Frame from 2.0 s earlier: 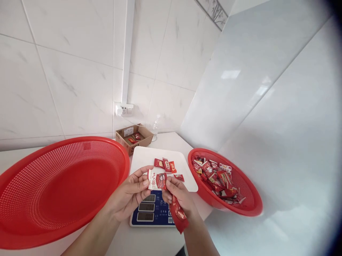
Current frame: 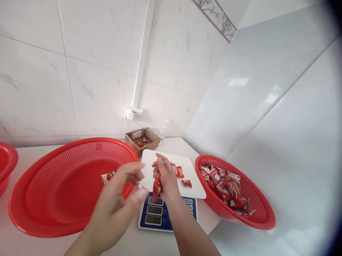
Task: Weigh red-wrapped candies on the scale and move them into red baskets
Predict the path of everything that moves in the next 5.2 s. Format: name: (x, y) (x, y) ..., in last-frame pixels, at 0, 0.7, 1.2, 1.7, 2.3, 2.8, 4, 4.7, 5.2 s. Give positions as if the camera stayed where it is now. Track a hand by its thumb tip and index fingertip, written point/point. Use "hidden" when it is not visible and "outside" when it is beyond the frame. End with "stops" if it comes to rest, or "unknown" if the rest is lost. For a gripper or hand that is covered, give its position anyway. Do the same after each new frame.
dark red snack packet: (157, 186) (180, 184) (189, 190) (179, 180) (182, 185) hidden (101, 182) stops
pair of small red candies: (186, 183) (186, 183) (186, 183) (186, 183) (186, 183) (186, 183) (133, 165) (116, 187) (116, 187)
bunch of red candies: (177, 171) (177, 171) (177, 171) (177, 171) (177, 171) (177, 171) (177, 171) (166, 166) (165, 188)
left hand: (155, 192)/(152, 171) (126, 173)/(127, 165) unknown
right hand: (157, 157)/(155, 155) (185, 178)/(178, 174) (193, 182)/(186, 179) (186, 176)/(178, 170) (186, 177)/(180, 180) (188, 182)/(184, 172) (138, 164)/(135, 152) (165, 170)/(164, 163) (151, 169)/(150, 180)

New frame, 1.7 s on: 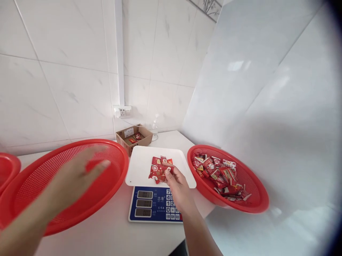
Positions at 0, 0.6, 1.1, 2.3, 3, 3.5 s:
dark red snack packet: (159, 173) (163, 177) hidden (83, 182) stops
pair of small red candies: (157, 176) (157, 176) (157, 176) (115, 163) (97, 185) (97, 185)
bunch of red candies: (162, 161) (162, 161) (162, 161) (162, 161) (154, 161) (136, 182)
left hand: (108, 160)/(105, 148) (144, 171)/(145, 173) (113, 169)/(112, 156) (140, 197)/(150, 184) (138, 192)/(148, 181) (134, 175)/(139, 170)
right hand: (167, 168)/(162, 163) (168, 169)/(164, 173) (177, 174)/(173, 165) (122, 161)/(119, 149) (155, 164)/(155, 158) (132, 165)/(134, 175)

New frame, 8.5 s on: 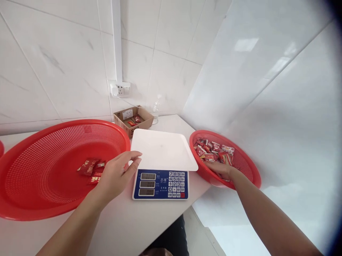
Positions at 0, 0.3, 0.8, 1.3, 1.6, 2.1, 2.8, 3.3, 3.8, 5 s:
red candy with white lettering: hidden hidden hidden (175, 154) (172, 146) (169, 156) stops
small orange-red candy: hidden hidden hidden hidden hidden (177, 136) (165, 139) stops
left hand: (138, 159)/(140, 156) (140, 161)/(140, 157) (142, 162)/(143, 159) stops

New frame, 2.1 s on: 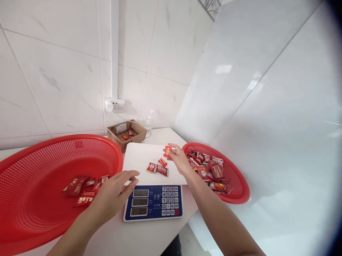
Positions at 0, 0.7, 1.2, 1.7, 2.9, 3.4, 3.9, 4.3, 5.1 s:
small orange-red candy: (167, 151) (156, 155) stops
large red printed snack packet: hidden hidden hidden hidden hidden hidden (209, 172) (193, 165) (156, 169)
right hand: (166, 150)/(167, 144) (163, 159)/(160, 145) (198, 174)/(196, 165) (203, 173)/(204, 166) (199, 156)/(198, 150) unknown

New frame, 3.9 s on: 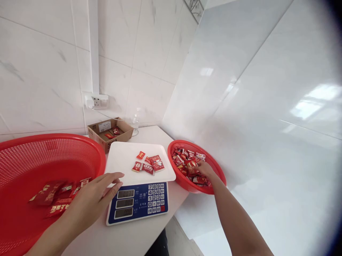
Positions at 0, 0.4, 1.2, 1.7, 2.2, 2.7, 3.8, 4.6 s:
red candy with white lettering: (148, 169) (148, 169) (148, 169) (148, 169) (148, 169) (148, 169) (174, 149) (186, 167)
large red printed snack packet: (192, 168) (178, 162) (142, 168) stops
right hand: (195, 165)/(196, 165) (179, 163)/(180, 156) (151, 175)/(147, 171) (179, 173)/(180, 172) (179, 173)/(180, 171) (179, 173)/(179, 171) (172, 151)/(176, 141) (186, 163)/(185, 158)

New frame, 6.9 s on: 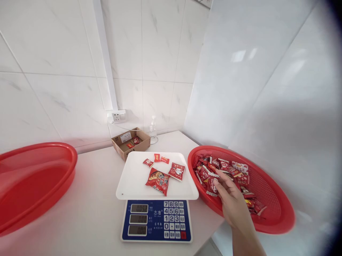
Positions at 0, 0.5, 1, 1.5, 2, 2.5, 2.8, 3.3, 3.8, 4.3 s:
small orange-red candy: (165, 160) (165, 160) (165, 160) (165, 160) (165, 160) (165, 160) (165, 160) (165, 160) (165, 160) (155, 171)
small orange-red candy: (157, 158) (157, 158) (157, 158) (157, 158) (157, 158) (152, 159) (148, 160) (141, 161) hidden hidden
large red printed snack packet: (158, 181) (158, 181) (158, 181) (159, 186) (68, 211) (68, 211) (68, 211) (68, 211) hidden hidden
large red perforated basket: (21, 179) (25, 190) (34, 216) stops

